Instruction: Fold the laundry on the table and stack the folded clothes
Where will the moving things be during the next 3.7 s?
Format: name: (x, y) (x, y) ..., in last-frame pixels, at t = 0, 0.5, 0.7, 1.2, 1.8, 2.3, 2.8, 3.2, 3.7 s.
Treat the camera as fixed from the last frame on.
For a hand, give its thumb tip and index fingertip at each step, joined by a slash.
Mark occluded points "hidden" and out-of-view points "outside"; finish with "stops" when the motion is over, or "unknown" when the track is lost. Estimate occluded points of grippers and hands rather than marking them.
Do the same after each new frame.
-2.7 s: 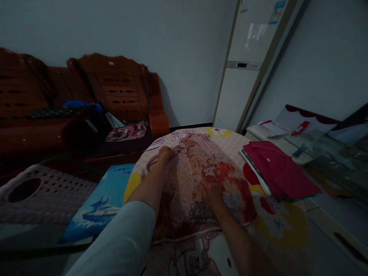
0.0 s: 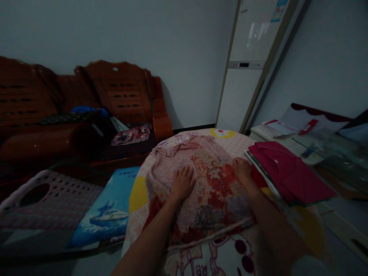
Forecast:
left hand: (195, 178)/(193, 168) (194, 179)/(193, 169) (194, 179)/(193, 169) (194, 179)/(194, 169) (195, 177)/(194, 168) (195, 177)/(195, 168) (195, 177)/(195, 168) (191, 202)/(195, 195) (152, 212)/(152, 211)
right hand: (234, 161)/(234, 163) (221, 149)/(223, 150) (223, 147)/(224, 147) (236, 148)/(236, 151) (250, 172)/(250, 174) (258, 190)/(260, 192) (273, 204)/(272, 204) (235, 203)/(232, 203) (218, 207)/(220, 211)

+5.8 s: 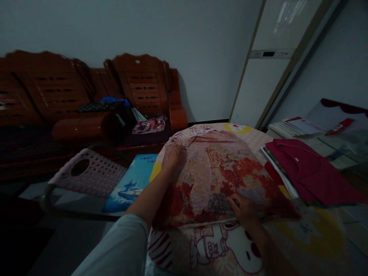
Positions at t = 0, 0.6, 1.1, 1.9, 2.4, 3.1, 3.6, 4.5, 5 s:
left hand: (180, 150)/(181, 148) (194, 171)/(195, 162) (227, 227)/(231, 226) (222, 229)/(223, 231) (208, 227)/(214, 228) (208, 231)/(218, 231) (219, 234)/(221, 237) (223, 231)/(229, 231) (163, 187)/(163, 180)
right hand: (229, 197)/(231, 204) (241, 194)/(240, 201) (259, 220)/(253, 219) (263, 221)/(257, 222) (280, 216)/(272, 213) (288, 218)/(282, 220) (275, 211)/(266, 205) (250, 221)/(242, 217) (227, 207)/(226, 212)

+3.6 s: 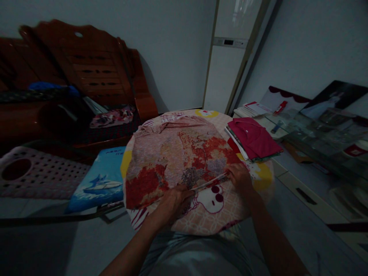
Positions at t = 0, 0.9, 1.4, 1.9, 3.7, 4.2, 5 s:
pink shirt with red floral print: (181, 155) (185, 155) (185, 154) (186, 155) (198, 152) stops
left hand: (190, 197)/(192, 200) (193, 195)/(198, 193) (135, 173)/(134, 167) (136, 177)/(133, 181) unknown
right hand: (232, 172)/(226, 170) (213, 182)/(208, 182) (195, 175)/(195, 180) (172, 184)/(170, 189) (188, 176)/(181, 172) (186, 180)/(180, 171) (185, 185)/(179, 173)

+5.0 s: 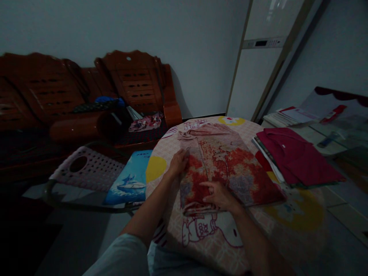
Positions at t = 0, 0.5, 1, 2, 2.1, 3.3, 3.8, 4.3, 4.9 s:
left hand: (186, 157)/(188, 150) (191, 173)/(190, 162) (188, 184)/(191, 176) (198, 198)/(199, 198) (203, 185)/(205, 185) (205, 147)/(202, 144) (201, 145)/(196, 141) (206, 142)/(200, 135) (184, 141)/(181, 138)
right hand: (204, 200)/(198, 185) (208, 205)/(199, 187) (207, 200)/(202, 187) (209, 205)/(206, 201) (209, 200)/(207, 198) (210, 196)/(207, 193) (206, 201)/(202, 195) (208, 203)/(202, 199) (209, 203)/(203, 194)

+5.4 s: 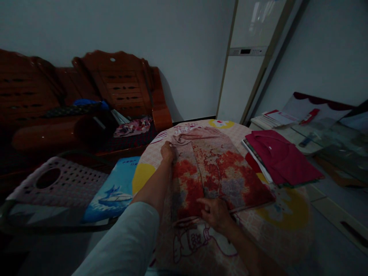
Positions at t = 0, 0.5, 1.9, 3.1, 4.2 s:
pink shirt with red floral print: (213, 170) (213, 170) (199, 166) (202, 168) (198, 169)
left hand: (171, 147)/(170, 144) (191, 158)/(191, 153) (222, 184)/(225, 173) (224, 196)/(231, 198) (217, 191)/(228, 186)
right hand: (204, 212)/(195, 200) (207, 201)/(202, 198) (222, 196)/(220, 198) unknown

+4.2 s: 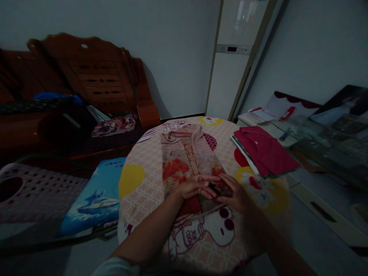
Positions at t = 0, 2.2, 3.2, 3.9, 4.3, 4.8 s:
pink shirt with red floral print: (190, 167) (188, 156) (198, 173) (201, 188) (200, 189) (202, 191)
left hand: (210, 187)/(220, 182) (173, 161)/(182, 155) (182, 210)/(190, 213) (171, 150)/(173, 150) (177, 154)/(177, 154) (176, 151)/(178, 151)
right hand: (220, 193)/(218, 176) (213, 154)/(207, 153) (228, 195)/(225, 198) (210, 164)/(208, 168) (206, 144)/(202, 143) (203, 139)/(202, 138)

